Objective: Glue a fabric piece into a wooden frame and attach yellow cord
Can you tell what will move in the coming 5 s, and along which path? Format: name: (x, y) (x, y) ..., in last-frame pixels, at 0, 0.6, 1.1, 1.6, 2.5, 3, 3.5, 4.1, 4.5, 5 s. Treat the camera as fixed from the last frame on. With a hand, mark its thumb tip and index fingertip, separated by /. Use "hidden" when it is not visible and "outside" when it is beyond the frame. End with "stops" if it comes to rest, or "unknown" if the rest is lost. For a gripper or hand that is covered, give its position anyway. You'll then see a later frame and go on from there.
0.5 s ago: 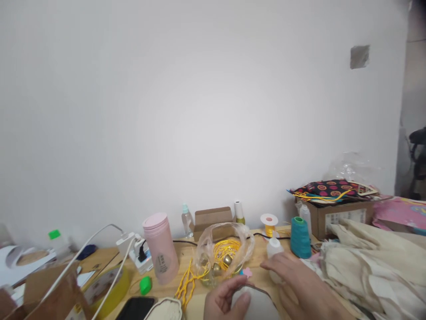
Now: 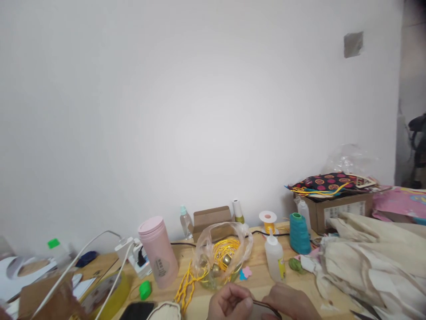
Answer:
white glue bottle with yellow label: (275, 259) (275, 259) (275, 259) (275, 259) (275, 259) (275, 259) (272, 256) (270, 272) (265, 270) (264, 270)
wooden frame with white fabric: hidden (257, 317) outside outside outside (259, 318) (246, 298) (243, 309) (245, 313) (245, 314)

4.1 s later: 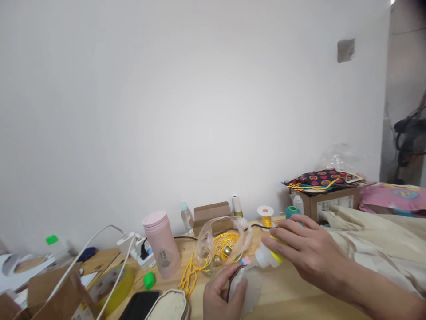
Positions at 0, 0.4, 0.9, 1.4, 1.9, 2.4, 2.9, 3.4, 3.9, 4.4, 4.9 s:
white glue bottle with yellow label: (270, 255) (264, 253) (263, 254) (262, 250) (285, 229) (287, 203) (262, 208) (244, 209) (242, 214) (239, 216) (237, 220)
wooden frame with white fabric: (245, 289) (247, 292) (247, 294) (248, 295) (248, 294) (244, 279) (247, 285) (245, 283) (246, 290) (245, 291) (245, 293)
left hand: (244, 278)/(242, 265) (245, 278)/(242, 265) (245, 280)/(241, 265) (244, 280)/(241, 265) (247, 279)/(241, 264) (245, 281)/(243, 271) (239, 272)/(236, 262) (235, 267)/(234, 261) stops
right hand: (281, 244)/(266, 244) (271, 241)/(260, 240) (265, 243)/(261, 242) (263, 241)/(261, 241) (293, 230)/(279, 221) (293, 200)/(290, 189) (267, 194)/(266, 192) (240, 214)/(240, 200) (237, 216)/(237, 207) (233, 223)/(234, 206) (232, 230)/(232, 209)

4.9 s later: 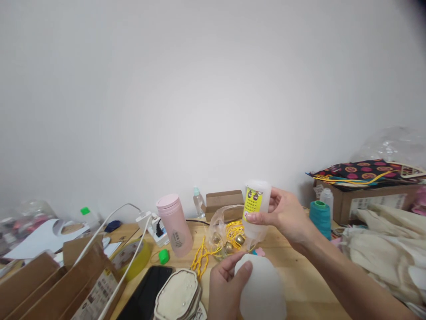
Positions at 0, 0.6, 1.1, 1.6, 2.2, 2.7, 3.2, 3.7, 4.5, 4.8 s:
white glue bottle with yellow label: (256, 210) (253, 211) (252, 212) (253, 210) (252, 209) (290, 219) (291, 244) (289, 237) stops
wooden frame with white fabric: (260, 287) (259, 286) (260, 286) (259, 284) (261, 282) (260, 280) (261, 286) (263, 287) (270, 290) (270, 292)
left hand: (251, 260)/(249, 253) (250, 259)/(248, 252) (250, 258)/(247, 253) (250, 259)/(248, 252) (257, 262)/(253, 254) (254, 268)/(252, 260) (256, 273)/(254, 265) (259, 276)/(259, 265) (270, 281)/(269, 271) (270, 281)/(269, 272)
right hand: (249, 221)/(249, 197) (246, 227)/(246, 201) (246, 228)/(245, 200) (245, 228)/(246, 201) (244, 223)/(247, 198) (283, 202)/(279, 206) (258, 238)/(277, 237) (268, 266)/(262, 254) (271, 264)/(278, 284) (267, 270)/(277, 279)

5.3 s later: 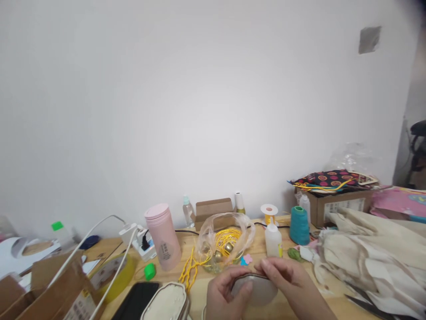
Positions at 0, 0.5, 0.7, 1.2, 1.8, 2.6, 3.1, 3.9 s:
wooden frame with white fabric: (255, 290) (255, 294) (256, 293) (259, 293) (255, 279) (242, 292) (257, 296) (270, 319)
left hand: (253, 283)/(252, 272) (254, 282)/(251, 273) (254, 281)/(251, 271) (260, 289)/(259, 281) (218, 258)/(217, 251) (232, 264)/(242, 263) (233, 268)/(230, 267) (216, 261)/(221, 274)
right hand: (259, 263)/(257, 281) (256, 271)/(251, 280) (257, 266)/(253, 282) (260, 269)/(263, 278) (264, 272)/(255, 269) (256, 291)/(248, 250) (259, 298)/(256, 286) (262, 268)/(267, 288)

